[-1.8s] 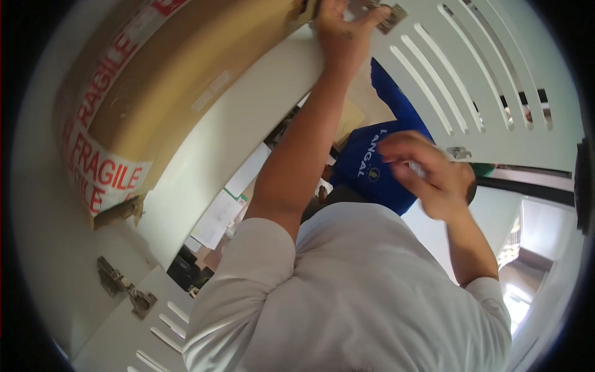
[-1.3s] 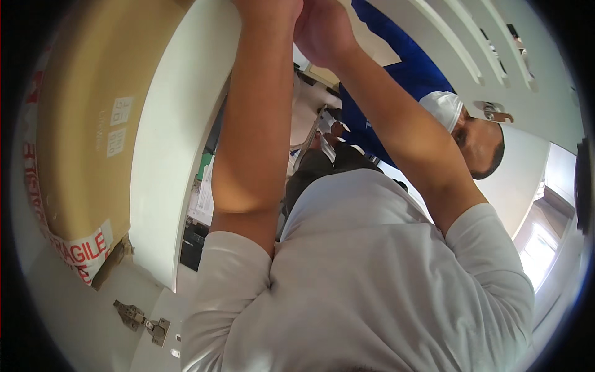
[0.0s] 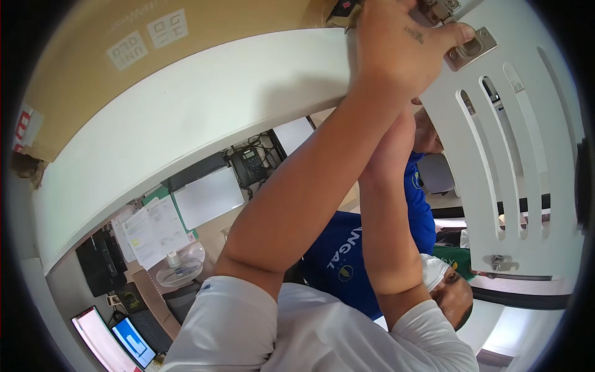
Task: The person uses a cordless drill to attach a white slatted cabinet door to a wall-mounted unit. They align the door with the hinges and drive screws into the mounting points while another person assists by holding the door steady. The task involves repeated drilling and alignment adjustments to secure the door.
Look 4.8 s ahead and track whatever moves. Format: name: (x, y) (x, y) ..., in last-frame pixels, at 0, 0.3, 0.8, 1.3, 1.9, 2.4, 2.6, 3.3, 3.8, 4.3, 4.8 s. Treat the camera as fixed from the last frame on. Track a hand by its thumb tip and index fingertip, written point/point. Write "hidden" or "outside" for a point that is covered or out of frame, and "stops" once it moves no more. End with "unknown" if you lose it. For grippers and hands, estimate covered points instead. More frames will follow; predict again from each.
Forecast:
white slatted cabinet door: (502, 149) (509, 141) (539, 145) (540, 145) (539, 147) (539, 145) (538, 146) (540, 142) (539, 140) (540, 141) (515, 164)
left hand: (467, 28)/outside (468, 31)/outside (484, 43)/outside (467, 34)/outside (464, 30)/outside (462, 29)/outside (473, 39)/(434, 12) (470, 36)/outside (467, 30)/(423, 1) (468, 51)/(423, 9) (476, 49)/(433, 11)
right hand: (389, 92)/(373, 92) (400, 91)/(377, 80) unknown

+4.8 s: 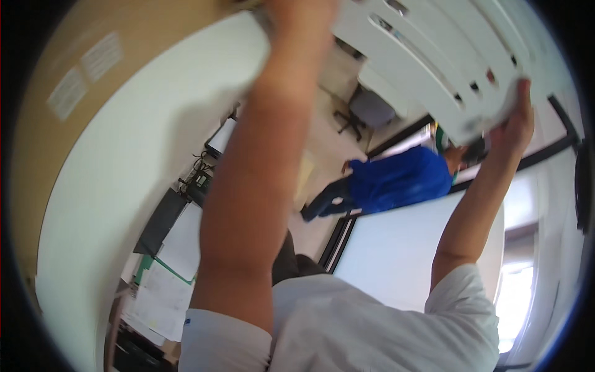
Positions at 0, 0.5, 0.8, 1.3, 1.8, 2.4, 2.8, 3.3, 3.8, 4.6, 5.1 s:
white slatted cabinet door: (442, 51) (410, 61) (416, 28) (435, 22) (439, 22) (437, 21) (441, 20) (449, 23) (447, 21) (449, 23) (461, 23)
left hand: outside outside outside outside outside outside outside outside outside outside (320, 209)/(318, 184)
right hand: (523, 81)/(510, 68) (500, 35)/(481, 28) (502, 49)/(486, 44) (510, 57)/(495, 50) (511, 59)/(499, 54) (507, 59)/(496, 55) (507, 58)/(497, 55) (512, 62)/(503, 60) (513, 61)/(502, 55) (525, 72)/(513, 62) outside

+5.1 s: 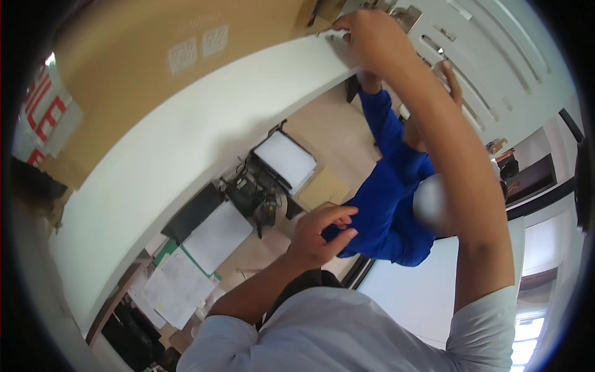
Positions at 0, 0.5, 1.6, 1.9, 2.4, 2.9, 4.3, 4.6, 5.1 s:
grey and yellow cordless drill: hidden (266, 213) (265, 208) (262, 203) (248, 213) (277, 183) (307, 128) (313, 99) (321, 83)
small screw: hidden hidden hidden hidden hidden (352, 122) (364, 37) (363, 25) hidden
left hand: (350, 229)/(351, 207) (265, 236)/(255, 224) (274, 220)/(264, 213) (266, 211)/(260, 208) (259, 220)/(252, 216) (295, 206)/(282, 190) (341, 144)/(324, 129) (351, 114)/(326, 100) (362, 94)/(341, 84)
right hand: (350, 35)/(347, 28) (328, 30)/(336, 30) (423, 237)/(422, 232) (419, 238)/(420, 240) (365, 172)/(361, 163) (365, 122)/(362, 115) (369, 42)/(370, 36) (369, 30)/(364, 23) (366, 25)/(360, 16)

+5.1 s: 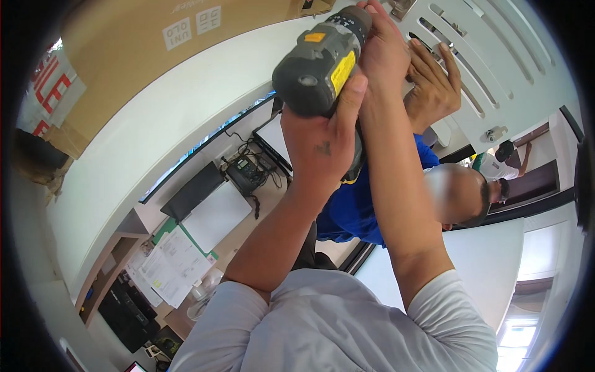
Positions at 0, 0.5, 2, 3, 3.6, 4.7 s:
grey and yellow cordless drill: (321, 67) (324, 38) (313, 24) (314, 29) (306, 129) (317, 137)
small screw: hidden hidden hidden hidden (377, 39) (378, 61)
left hand: (360, 80)/(340, 69) (360, 42)/(350, 45) (356, 30)/(340, 36) (354, 36)/(342, 37) (336, 168)/(320, 133) (338, 178)/(327, 142)
right hand: (371, 11)/(365, 1) (370, 6)/outside (361, 8)/(355, 4) (373, 5)/outside (571, 158)/(572, 155) (535, 110)/(536, 109)

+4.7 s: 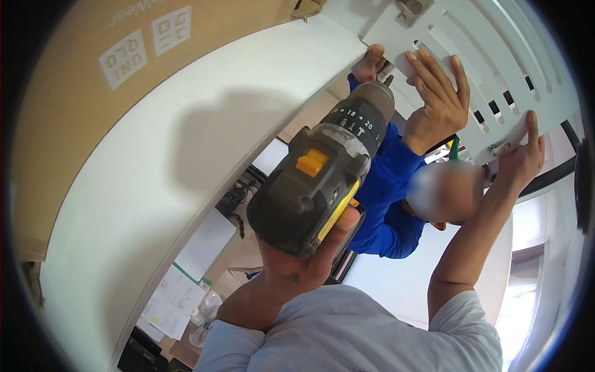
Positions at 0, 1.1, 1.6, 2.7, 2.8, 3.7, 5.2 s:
white slatted cabinet door: (483, 63) (483, 64) (489, 61) (495, 79) (483, 66) (485, 70) (486, 73)
grey and yellow cordless drill: (321, 177) (321, 168) (339, 118) (298, 208) (295, 208) (311, 204) (349, 185)
small screw: (390, 79) (389, 67) (390, 29) (359, 90) (352, 90) (382, 65) (435, 67)
left hand: (350, 221)/(335, 183) (352, 213)/(335, 174) (385, 150)/(360, 117) (334, 245)/(297, 195) (334, 243)/(295, 194) (363, 241)/(290, 169) (332, 288)/(360, 266)
right hand: (530, 114)/(530, 111) (533, 115)/(531, 112) (543, 130)/(540, 120) outside outside outside (401, 49)/(353, 65)

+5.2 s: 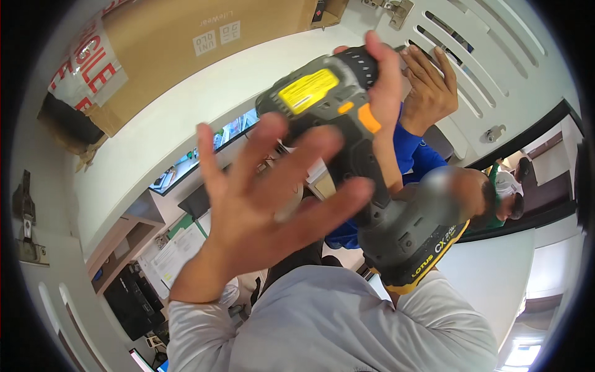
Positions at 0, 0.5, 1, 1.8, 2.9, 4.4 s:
grey and yellow cordless drill: (344, 130) (357, 155) (224, 115) (308, 41) (326, 34) (331, 29)
small screw: (404, 47) (389, 30) (419, 31) (373, 25) hidden hidden
left hand: (311, 188)/(328, 158) (342, 150)/(365, 126) (297, 111)/(277, 76) (342, 45)/(330, 19) (346, 1)/outside outside
right hand: (377, 38)/(346, 49) (376, 62)/(332, 52) (331, 188)/(325, 183) (382, 25)/(372, 21) (361, 1)/(357, 1) (375, 6)/outside

